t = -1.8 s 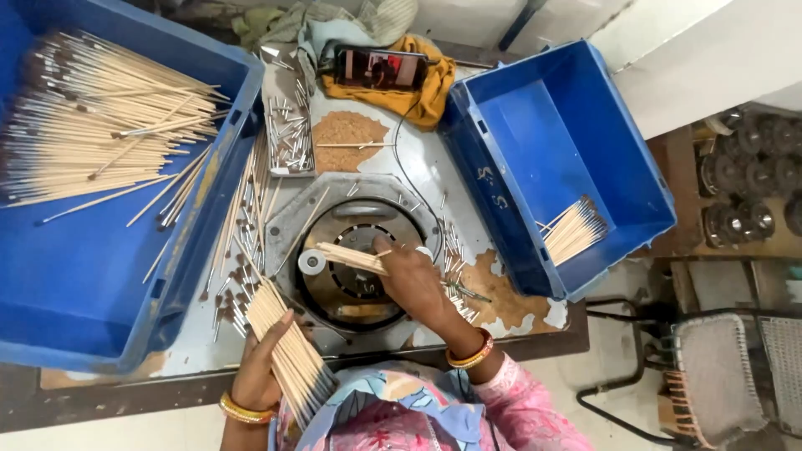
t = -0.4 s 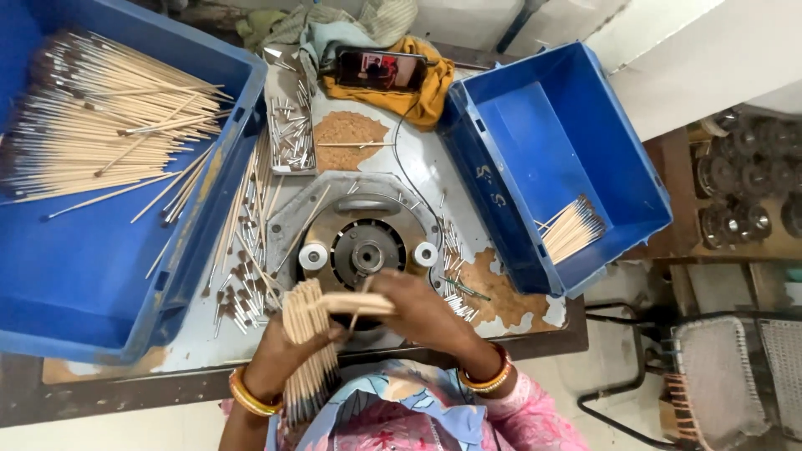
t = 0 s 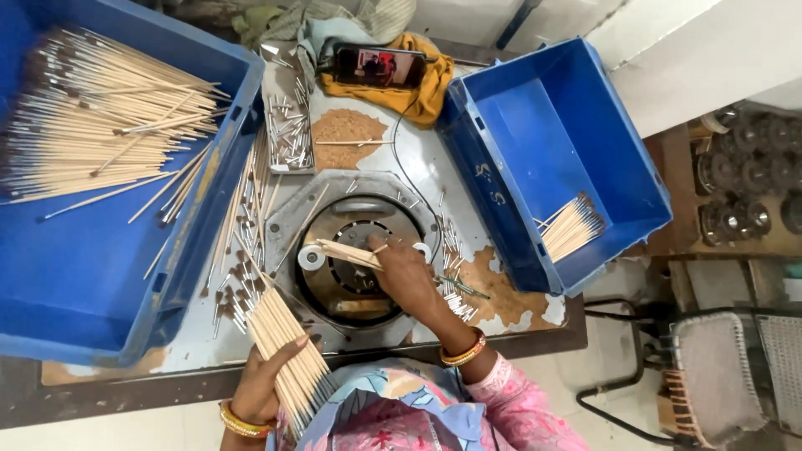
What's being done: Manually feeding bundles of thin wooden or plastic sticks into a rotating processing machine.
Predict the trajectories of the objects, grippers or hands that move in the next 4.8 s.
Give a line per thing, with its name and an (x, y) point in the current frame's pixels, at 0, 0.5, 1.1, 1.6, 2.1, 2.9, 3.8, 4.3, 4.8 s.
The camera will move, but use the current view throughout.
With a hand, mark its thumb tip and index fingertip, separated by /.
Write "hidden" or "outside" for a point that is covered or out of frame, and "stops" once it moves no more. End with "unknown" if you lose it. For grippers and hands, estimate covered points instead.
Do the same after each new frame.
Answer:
large bundle of wooden brush sticks: (288, 351) (296, 336) (305, 342) (295, 355) (318, 337) (324, 337) (71, 185) (123, 112) (89, 121)
small bundle of wooden brush sticks: (363, 258) (409, 263) (351, 292) (365, 259) (393, 264) (388, 269) hidden hidden hidden
left hand: (297, 340)/(299, 331) (322, 323)/(316, 304) (328, 343)/(318, 318) (304, 335)/(306, 327) (337, 325)/(331, 307) (347, 330)/(335, 312) (115, 191)/(69, 167) (142, 101)/(158, 68) (128, 126)/(116, 92)
right hand: (379, 262)/(372, 240) (380, 289)/(376, 271) (372, 291)/(361, 267) (384, 270)/(376, 249) (369, 280)/(377, 288) (365, 284)/(368, 292) (541, 257)/(537, 239) (541, 234)/(546, 233) (543, 235)/(548, 237)

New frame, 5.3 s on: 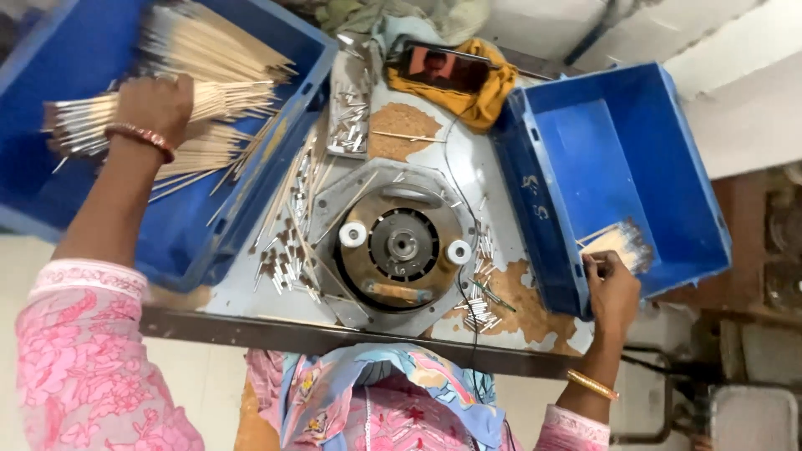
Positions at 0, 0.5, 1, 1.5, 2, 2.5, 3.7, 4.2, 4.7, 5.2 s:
large bundle of wooden brush sticks: (157, 110) (280, 227) (367, 320) (334, 281) (370, 329) (357, 336) (328, 329) (324, 330) (351, 306) (323, 328)
single wooden brush stick: hidden hidden (416, 216) (365, 278) hidden hidden hidden hidden hidden hidden
few wooden brush sticks: hidden hidden hidden hidden hidden hidden (448, 235) (411, 241) (384, 285) (405, 241)
left hand: (182, 101)/(172, 98) (302, 227)/(302, 186) (379, 338)/(391, 306) (353, 279)/(349, 254) (392, 329)/(395, 295) (373, 323)/(377, 295) (347, 317)/(338, 290) (328, 300)/(333, 291) (373, 315)/(375, 270) (331, 307)/(331, 297)
right hand: (587, 256)/(593, 257) (453, 213)/(453, 195) (439, 172)/(435, 162) (379, 297)/(383, 289) (345, 236)/(355, 191) (346, 287)/(339, 251) (425, 249)/(414, 254) (425, 254)/(416, 244) (391, 299)/(393, 289) (420, 249)/(418, 240)

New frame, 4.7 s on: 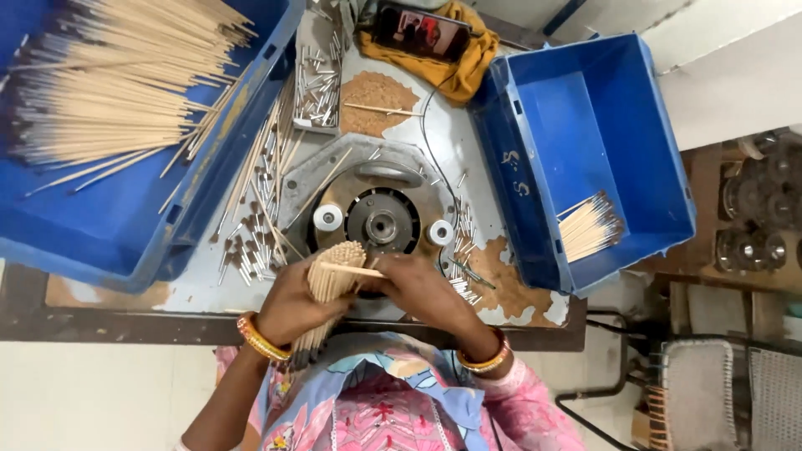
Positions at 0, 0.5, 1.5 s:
large bundle of wooden brush sticks: (326, 294) (296, 317) (308, 308)
few wooden brush sticks: (361, 271) (382, 223) (407, 232)
left hand: (351, 303)/(351, 255) (305, 294)/(304, 284) (330, 295)/(319, 268)
right hand: (369, 285)/(371, 274) (398, 230)/(395, 221) (392, 238)/(383, 239)

